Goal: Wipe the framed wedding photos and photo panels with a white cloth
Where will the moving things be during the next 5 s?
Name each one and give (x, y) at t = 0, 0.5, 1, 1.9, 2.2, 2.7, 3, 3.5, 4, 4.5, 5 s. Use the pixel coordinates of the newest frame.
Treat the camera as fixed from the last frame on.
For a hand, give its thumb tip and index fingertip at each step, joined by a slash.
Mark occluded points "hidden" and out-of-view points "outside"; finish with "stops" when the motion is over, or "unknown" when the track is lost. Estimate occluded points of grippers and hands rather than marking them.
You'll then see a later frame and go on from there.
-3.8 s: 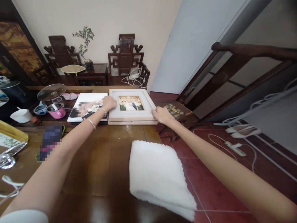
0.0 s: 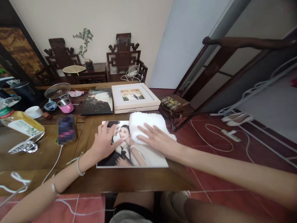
white cloth: (148, 128) (144, 122) (144, 124) (149, 148) (143, 142) (145, 130) (148, 160) (144, 121) (140, 142) (139, 126) (131, 140)
white wedding couple photo panel: (131, 144) (128, 143) (127, 143) (125, 142) (125, 143) (128, 142) (126, 142) (127, 140) (125, 140) stops
left hand: (121, 139)/(116, 125) (115, 141)/(114, 131) (116, 147)/(115, 133) (108, 139)/(111, 129) (110, 139)/(113, 129) (109, 139)/(113, 129) (109, 139)/(113, 129) (108, 138)/(112, 128) (108, 138)/(112, 129) (108, 138)/(110, 127) (106, 138)/(110, 128)
right hand: (148, 138)/(137, 137) (160, 132)/(136, 129) (147, 136)/(134, 134) (168, 163)/(141, 168) (162, 157)/(138, 160) (159, 143)/(139, 144) (165, 179)/(145, 187) (154, 134)/(136, 131) (147, 158)/(131, 160) (140, 141)/(126, 138) (136, 156)/(121, 158)

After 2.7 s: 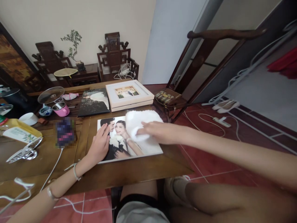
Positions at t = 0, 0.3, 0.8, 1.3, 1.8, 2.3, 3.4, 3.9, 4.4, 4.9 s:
white cloth: (142, 124) (147, 152) (139, 117) (136, 137) (135, 122) (127, 136) (119, 127) (124, 126) (123, 129) (122, 133)
left hand: (108, 136)/(111, 126) (108, 136)/(111, 126) (107, 135)/(110, 126) (107, 136)/(110, 127) (107, 135)/(108, 125) (105, 135)/(108, 126) (105, 135)/(109, 125) (105, 135)/(108, 125) (105, 136)/(108, 126) (102, 129)/(103, 120)
right hand: (156, 133)/(137, 137) (164, 164)/(147, 175) (151, 126)/(133, 126) (146, 148)/(132, 153) (138, 134)/(125, 133) (135, 147)/(121, 152) (126, 138)/(115, 140) (129, 141)/(115, 140) unknown

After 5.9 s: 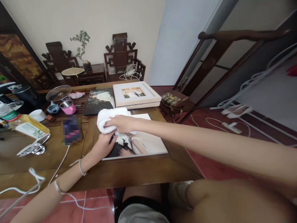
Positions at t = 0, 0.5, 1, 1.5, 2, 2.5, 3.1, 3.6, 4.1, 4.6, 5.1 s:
white cloth: (113, 120) (144, 116) (146, 143) (152, 123) (148, 139) (143, 119) (142, 150) (142, 115) (144, 153) (136, 118) (139, 155)
left hand: (117, 136)/(120, 130) (116, 136)/(118, 126) (115, 134)/(115, 125) stops
right hand: (120, 127)/(105, 128) (161, 126)/(143, 127) (160, 160)/(156, 165) (158, 139)/(151, 139) (154, 160)/(151, 161) (144, 134)/(139, 135) (148, 171)/(143, 170) (147, 127)/(138, 126) (156, 174)/(151, 175) (140, 131)/(132, 130) (139, 180)/(130, 175)

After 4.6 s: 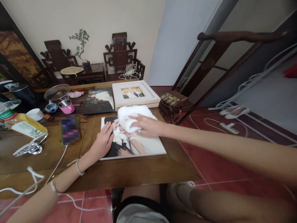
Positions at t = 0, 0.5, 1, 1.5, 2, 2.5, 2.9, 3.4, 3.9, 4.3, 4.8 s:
white cloth: (135, 118) (137, 155) (131, 131) (127, 119) (133, 149) (132, 121) (127, 145) (141, 126) (114, 119) (118, 116) (147, 115)
left hand: (113, 135)/(115, 125) (111, 134)/(114, 125) (110, 134)/(114, 124) (111, 134)/(114, 125) (110, 135)/(114, 125) (110, 133)/(113, 124) (107, 127)/(109, 119) (112, 136)/(116, 126) (113, 135)/(117, 128) (113, 135)/(117, 127) (112, 135)/(116, 126)
right hand: (138, 131)/(130, 130) (137, 181)/(129, 175) (133, 145)/(126, 146) (131, 132)/(121, 132) (141, 165)/(129, 170) (131, 134)/(123, 132) (133, 162)/(123, 167) (145, 136)/(138, 141) (114, 125)/(109, 129) (119, 125)/(114, 128) (154, 124)/(146, 126)

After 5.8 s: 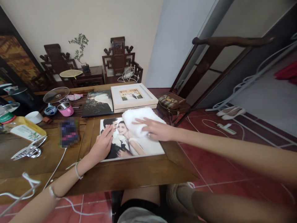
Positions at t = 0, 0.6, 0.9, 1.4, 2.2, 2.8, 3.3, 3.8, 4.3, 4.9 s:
white cloth: (141, 122) (144, 151) (140, 145) (140, 118) (141, 135) (133, 120) (140, 156) (130, 118) (133, 136) (135, 131)
right hand: (151, 134)/(141, 137) (162, 168)/(158, 173) (154, 160)/(150, 167) (149, 128)/(143, 132) (151, 151)/(146, 155) (137, 129)/(130, 131) (149, 173)/(140, 179) (132, 126)/(126, 129) (139, 153)/(129, 154) (135, 145)/(127, 143)

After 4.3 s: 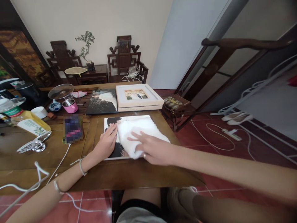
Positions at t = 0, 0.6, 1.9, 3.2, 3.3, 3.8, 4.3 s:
white cloth: (139, 136) (140, 130) (136, 125) (115, 119) (120, 118) (151, 118) (154, 143)
right hand: (144, 153)/(134, 154) (140, 145)/(132, 142) (132, 141)/(125, 135) (117, 125)/(112, 130) (123, 126)/(119, 129) (159, 127)/(153, 130) (163, 165)/(161, 169)

